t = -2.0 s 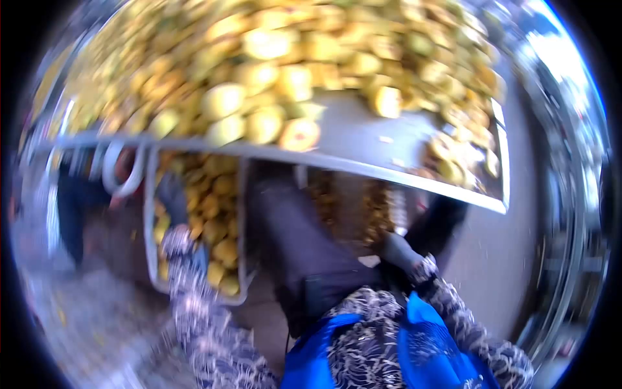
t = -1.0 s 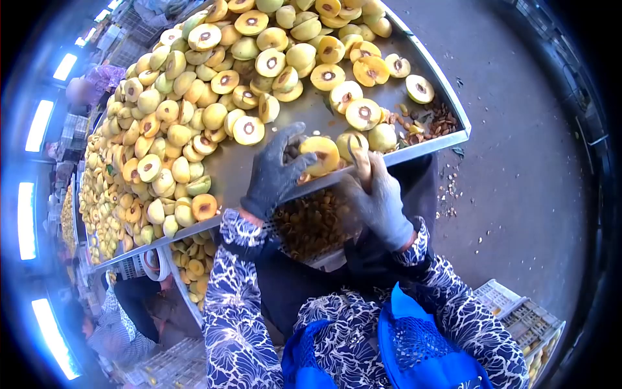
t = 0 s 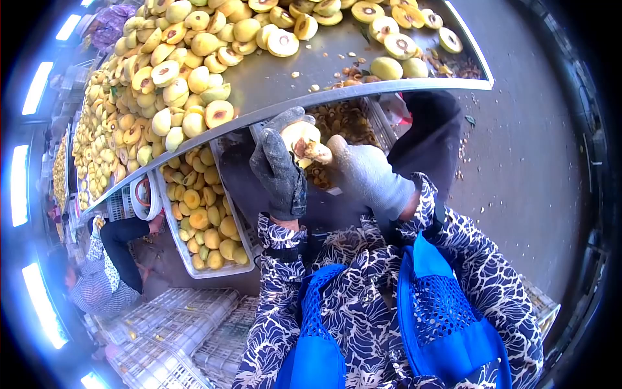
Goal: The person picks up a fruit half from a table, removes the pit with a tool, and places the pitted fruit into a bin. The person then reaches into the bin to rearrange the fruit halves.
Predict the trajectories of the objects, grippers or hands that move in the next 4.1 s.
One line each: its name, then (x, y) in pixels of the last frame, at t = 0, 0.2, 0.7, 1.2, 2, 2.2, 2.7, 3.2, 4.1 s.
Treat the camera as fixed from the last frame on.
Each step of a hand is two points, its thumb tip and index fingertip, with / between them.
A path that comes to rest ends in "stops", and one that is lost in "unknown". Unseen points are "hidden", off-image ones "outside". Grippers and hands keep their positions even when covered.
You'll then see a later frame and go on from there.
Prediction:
wooden-handled pitting knife: (316, 152) (319, 160) (331, 174) (305, 133) hidden hidden hidden hidden (352, 134)
yellow peach half: (299, 141) (311, 143) (325, 149) (230, 184) hidden hidden hidden hidden hidden
left hand: (269, 130)/(297, 113) (294, 130)/(313, 122) (299, 133)/(333, 127) (202, 195)/(219, 169) (191, 146)/(180, 146) (198, 139)/(195, 138) (198, 142)/(196, 138) (195, 158)/(190, 150) (410, 9)/outside
right hand: (329, 173)/(334, 154) (329, 178)/(331, 165) (331, 199)/(328, 192) (305, 146)/(309, 141) (340, 168)/(352, 164) (342, 166)/(354, 162) (350, 162)/(359, 163) (360, 162)/(366, 163) (355, 145)/(358, 139)

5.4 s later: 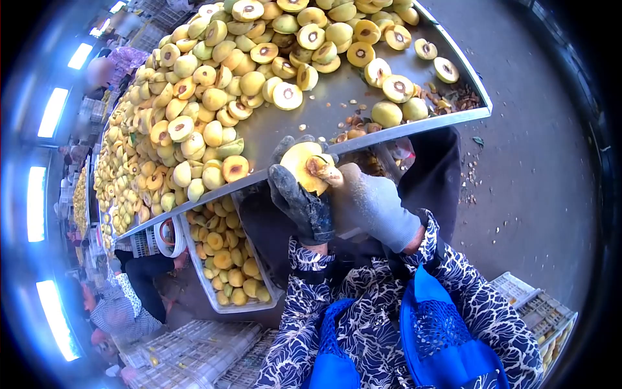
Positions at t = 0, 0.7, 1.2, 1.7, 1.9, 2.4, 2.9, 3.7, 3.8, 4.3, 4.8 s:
wooden-handled pitting knife: (329, 175) (332, 192) (334, 187) (335, 190) (346, 198) (345, 216) (343, 207) (304, 175) (316, 196) (344, 205) hidden
orange-yellow peach half: (304, 165) (319, 180) (322, 172) (335, 178) (347, 182) (341, 195) (296, 185) (284, 225) (253, 242) (220, 246) (190, 271)
left hand: (304, 162)/(293, 143) (300, 179)/(309, 154) (297, 170)/(309, 150) (320, 164)/(330, 153) (349, 172)/(349, 159) (303, 198)/(337, 170) (258, 187)/(288, 161) (263, 226)/(272, 208) (239, 249)/(243, 234) (212, 253)/(214, 244) (189, 270)/(184, 268)
right hand: (335, 195)/(342, 181) (342, 212)/(351, 199) (347, 204)/(352, 193) (353, 211)/(356, 196) (364, 214)/(364, 201) (349, 235)/(340, 229) (349, 229)/(351, 234) (303, 198)/(303, 197) (316, 210)/(321, 206) (344, 218)/(353, 212) (335, 222)/(346, 223)

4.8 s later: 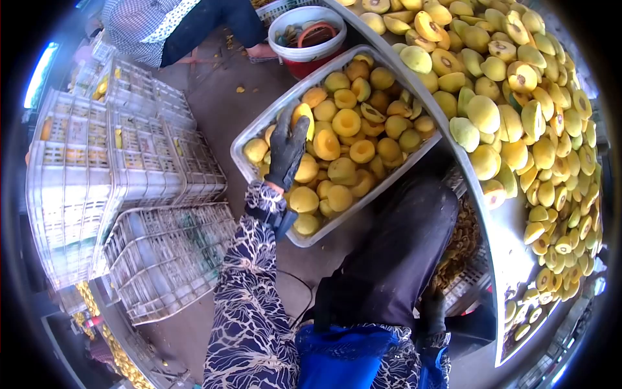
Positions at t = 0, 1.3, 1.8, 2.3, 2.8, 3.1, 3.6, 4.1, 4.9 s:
left hand: (308, 121)/(300, 104) (367, 125)/(379, 111) (364, 122)/(366, 104) (389, 116)/(379, 91) (381, 124)/(381, 106) (386, 124)/(387, 107) (219, 215)/(228, 206) (280, 165)/(267, 153) (289, 158)/(271, 141)
right hand: (427, 285)/(424, 291) (432, 284)/(431, 289) (438, 280)/(430, 287) (436, 280)/(430, 287) (435, 282)/(431, 287) (433, 285)/(431, 288) (435, 295)/(435, 289) stops

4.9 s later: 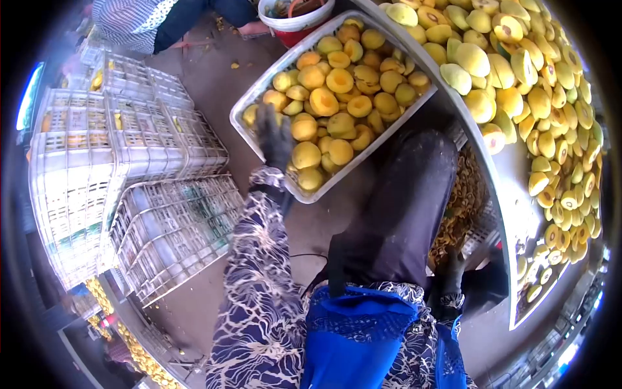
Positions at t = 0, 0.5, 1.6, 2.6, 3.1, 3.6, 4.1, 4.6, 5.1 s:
wooden-handled pitting knife: hidden hidden (479, 257) (506, 266) (504, 270) (503, 292) (501, 290) (499, 285) (485, 267)
pale yellow peach half: hidden hidden (549, 201) (526, 276) (520, 274) (522, 292) (522, 293) (521, 298) (511, 252)
left hand: (290, 118)/(270, 103) (282, 100)/(267, 91) (548, 206)/(559, 197) (544, 278)/(540, 260) (537, 278)/(533, 262) (536, 299)/(535, 281) (539, 297)/(528, 290) (537, 308)/(528, 291) (528, 239)/(530, 243)
right hand: (447, 254)/(447, 246) (452, 250)/(450, 251) (475, 265)/(475, 262) (493, 275)/(501, 277) (493, 280)/(499, 280) (492, 304)/(489, 294) (490, 301)/(494, 293) (491, 296)/(494, 287) (479, 276)/(491, 271)

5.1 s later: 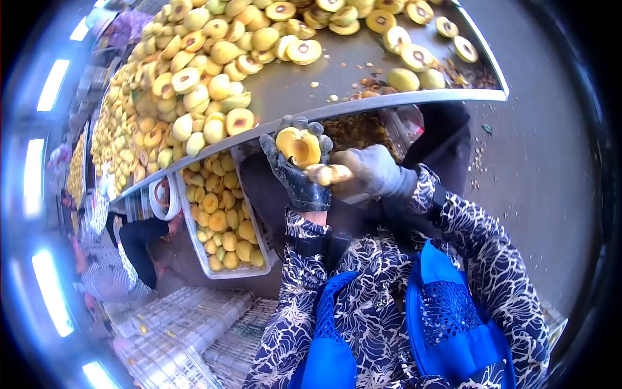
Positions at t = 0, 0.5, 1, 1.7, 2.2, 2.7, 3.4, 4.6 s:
wooden-handled pitting knife: (327, 174) (379, 144) hidden hidden hidden hidden hidden hidden
pale yellow peach half: (298, 147) (234, 241) (247, 263) (251, 268) (248, 271) (252, 271) (252, 284) hidden
left hand: (256, 143)/(288, 120) (209, 247)/(222, 225) (239, 264)/(243, 254) (252, 263)/(246, 259) (255, 266)/(242, 261) (253, 267)/(244, 263) (241, 289)/(240, 283) (226, 244)/(213, 246)
right hand: (341, 182)/(339, 165) (381, 153)/(385, 149) (340, 150)/(327, 145) (343, 186)/(345, 183) (343, 187)/(343, 184) (349, 155)/(344, 155) (350, 187)/(351, 182) (355, 186)/(359, 180)

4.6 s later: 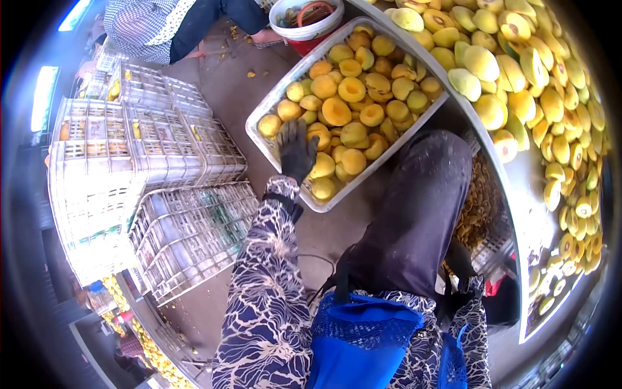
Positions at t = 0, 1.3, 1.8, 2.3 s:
wooden-handled pitting knife: hidden (468, 267) (487, 274) (511, 281)
left hand: (317, 138)/(301, 119) (386, 121)/(376, 95) (346, 144)/(325, 123) (360, 184)/(353, 160)
right hand: (440, 248)/(444, 246) (464, 267)/(468, 262) (460, 259)/(464, 247) (504, 286)/(507, 279)

